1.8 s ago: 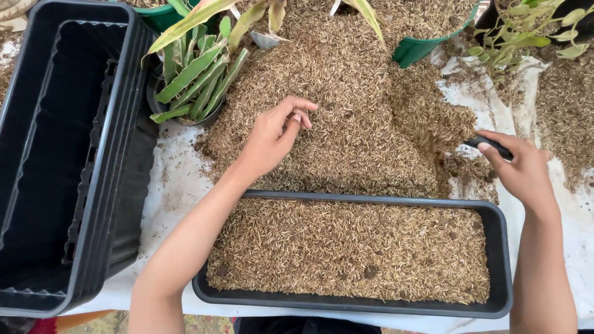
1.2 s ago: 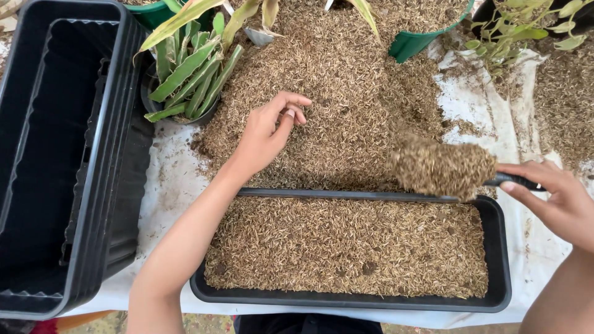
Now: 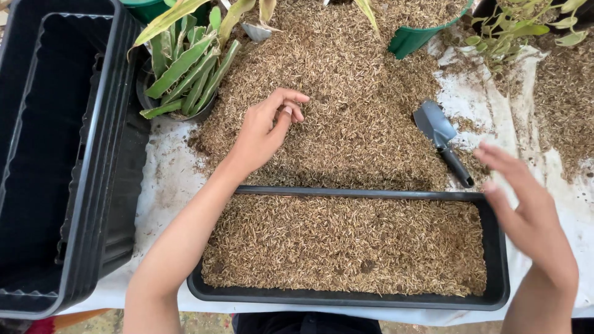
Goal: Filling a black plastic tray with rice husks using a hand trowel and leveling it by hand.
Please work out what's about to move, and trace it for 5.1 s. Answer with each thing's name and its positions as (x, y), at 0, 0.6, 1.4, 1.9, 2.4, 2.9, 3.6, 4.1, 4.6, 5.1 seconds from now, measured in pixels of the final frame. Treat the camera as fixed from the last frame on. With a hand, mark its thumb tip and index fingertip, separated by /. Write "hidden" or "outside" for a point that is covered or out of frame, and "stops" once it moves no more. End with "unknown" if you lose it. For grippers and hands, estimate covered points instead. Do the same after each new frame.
right hand: (486, 185)/(477, 154) (452, 255)/(430, 227) (422, 283)/(418, 229) (393, 284)/(381, 236) (314, 288)/(288, 243) (251, 296)/(220, 267) (241, 269)/(221, 225) (235, 297)/(210, 261) (237, 293)/(216, 253) (248, 315)/(215, 284)

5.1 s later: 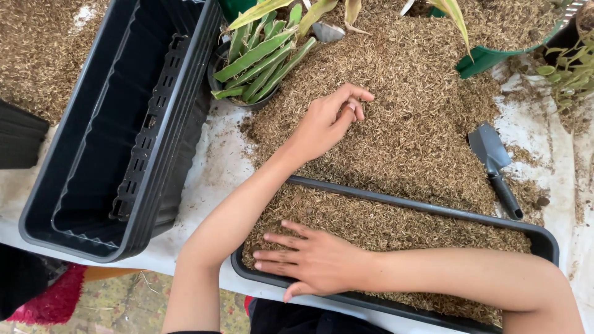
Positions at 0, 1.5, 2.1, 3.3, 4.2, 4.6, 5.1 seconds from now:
right hand: (284, 300)/(256, 265) (299, 283)/(282, 230) (333, 261)/(317, 213) (269, 248)/(268, 209) (324, 315)/(300, 263) (349, 302)/(331, 252) (351, 328)/(327, 277)

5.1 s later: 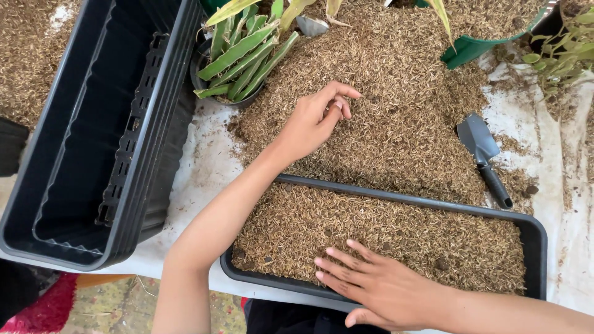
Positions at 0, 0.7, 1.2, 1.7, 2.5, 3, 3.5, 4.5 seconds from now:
right hand: (343, 326)/(317, 275) (328, 265)/(319, 211) (291, 251)/(282, 208) (254, 252)/(253, 210) (304, 314)/(281, 265) (368, 314)/(349, 264) (374, 328)/(355, 275) (372, 264)/(369, 212)

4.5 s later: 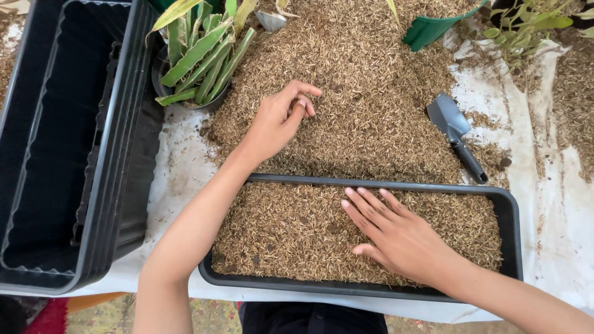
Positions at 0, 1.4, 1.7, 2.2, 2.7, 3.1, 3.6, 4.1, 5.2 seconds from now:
right hand: (352, 253)/(344, 202) (454, 258)/(451, 212) (457, 256)/(471, 204) (466, 300)/(466, 253) (429, 309)/(413, 260) (381, 305)/(364, 254) (351, 272)/(334, 230) (389, 251)/(392, 203) (438, 241)/(470, 195)

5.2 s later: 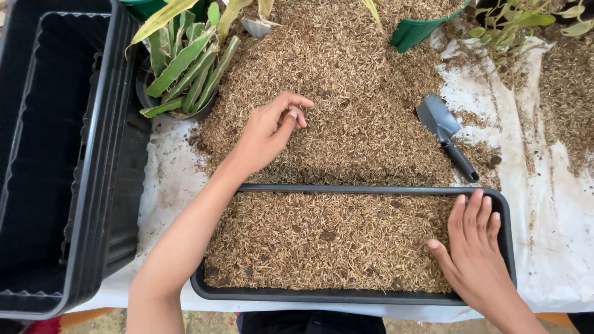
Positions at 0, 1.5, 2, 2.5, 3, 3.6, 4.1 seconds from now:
left hand: (294, 117)/(312, 106) (275, 96)/(290, 86) (275, 98)/(291, 85) (278, 100)/(294, 88) (281, 102)/(296, 88) stops
right hand: (432, 244)/(462, 197) (289, 276)/(261, 234) (235, 262)/(222, 221) (234, 283)/(212, 238) (239, 320)/(208, 276) (290, 283)/(263, 246) (303, 272)/(280, 232)

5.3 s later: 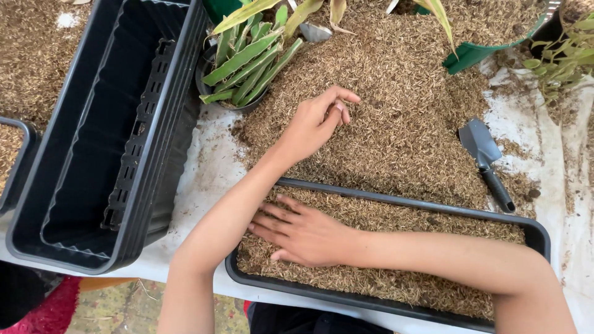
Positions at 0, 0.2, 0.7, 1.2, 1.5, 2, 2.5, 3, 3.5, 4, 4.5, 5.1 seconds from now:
right hand: (270, 261)/(253, 229) (270, 245)/(259, 216) (279, 280)/(251, 252) (279, 307)/(247, 270) (318, 287)/(289, 262) (318, 287)/(289, 259) (271, 279)/(243, 262) (272, 245)/(258, 218) (283, 278)/(255, 245) (315, 284)/(289, 247) (347, 271)/(342, 223) (402, 270)/(408, 220)

